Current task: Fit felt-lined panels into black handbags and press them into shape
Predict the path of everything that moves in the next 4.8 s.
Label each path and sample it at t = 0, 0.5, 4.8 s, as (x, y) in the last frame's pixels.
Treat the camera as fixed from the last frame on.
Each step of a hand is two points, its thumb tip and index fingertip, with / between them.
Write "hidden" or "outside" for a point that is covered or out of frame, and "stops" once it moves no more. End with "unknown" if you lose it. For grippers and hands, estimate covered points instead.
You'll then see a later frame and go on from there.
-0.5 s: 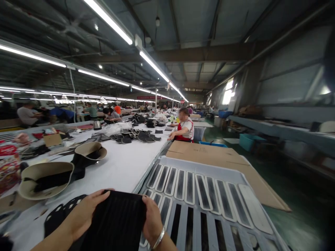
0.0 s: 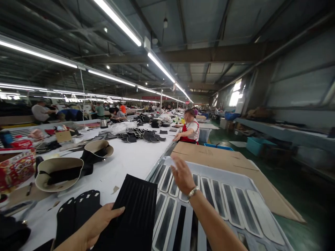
black ribbed felt panel: (133, 215) (141, 212) hidden
right hand: (174, 166)/(173, 162) (154, 228)/(148, 231) unknown

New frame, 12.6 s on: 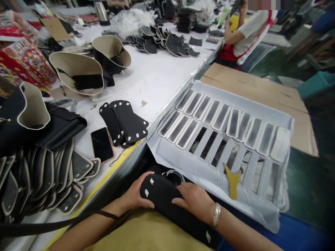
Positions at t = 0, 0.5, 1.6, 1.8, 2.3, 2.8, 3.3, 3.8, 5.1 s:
black handbag with white-taped feet: (176, 208) (174, 204) (173, 212) (171, 211) (165, 206) (162, 204) (162, 203) (162, 206) (161, 206)
left hand: (153, 207)/(152, 174) (153, 208)/(153, 174) (155, 210)/(148, 175) (155, 209)/(148, 175) (150, 208)/(150, 180) (148, 206)/(155, 198) (145, 206)/(154, 200) (146, 213)/(153, 179) (146, 211)/(146, 174)
right hand: (172, 200)/(177, 193) (161, 191)/(166, 186) (157, 194)/(160, 184) (158, 196)/(161, 182) (160, 212)/(164, 179) (156, 209)/(162, 180) (159, 210)/(163, 181) (158, 212)/(162, 183) (156, 213)/(161, 184)

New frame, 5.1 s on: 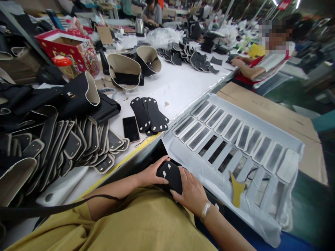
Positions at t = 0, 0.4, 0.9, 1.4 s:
left hand: (167, 183)/(168, 157) (164, 172)/(167, 160) (166, 166)/(169, 159) (168, 163)/(170, 161)
right hand: (174, 189)/(180, 168) (176, 179)/(178, 167) (177, 165)/(172, 164) (171, 160)/(168, 165)

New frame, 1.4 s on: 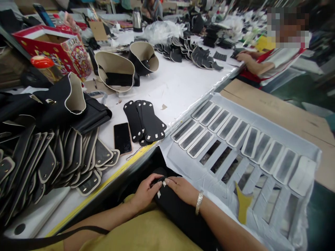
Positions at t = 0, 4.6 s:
black handbag with white-taped feet: (180, 212) (220, 242)
left hand: (162, 182)/(164, 178) outside/(225, 208)
right hand: (166, 178)/(163, 183) outside/(209, 235)

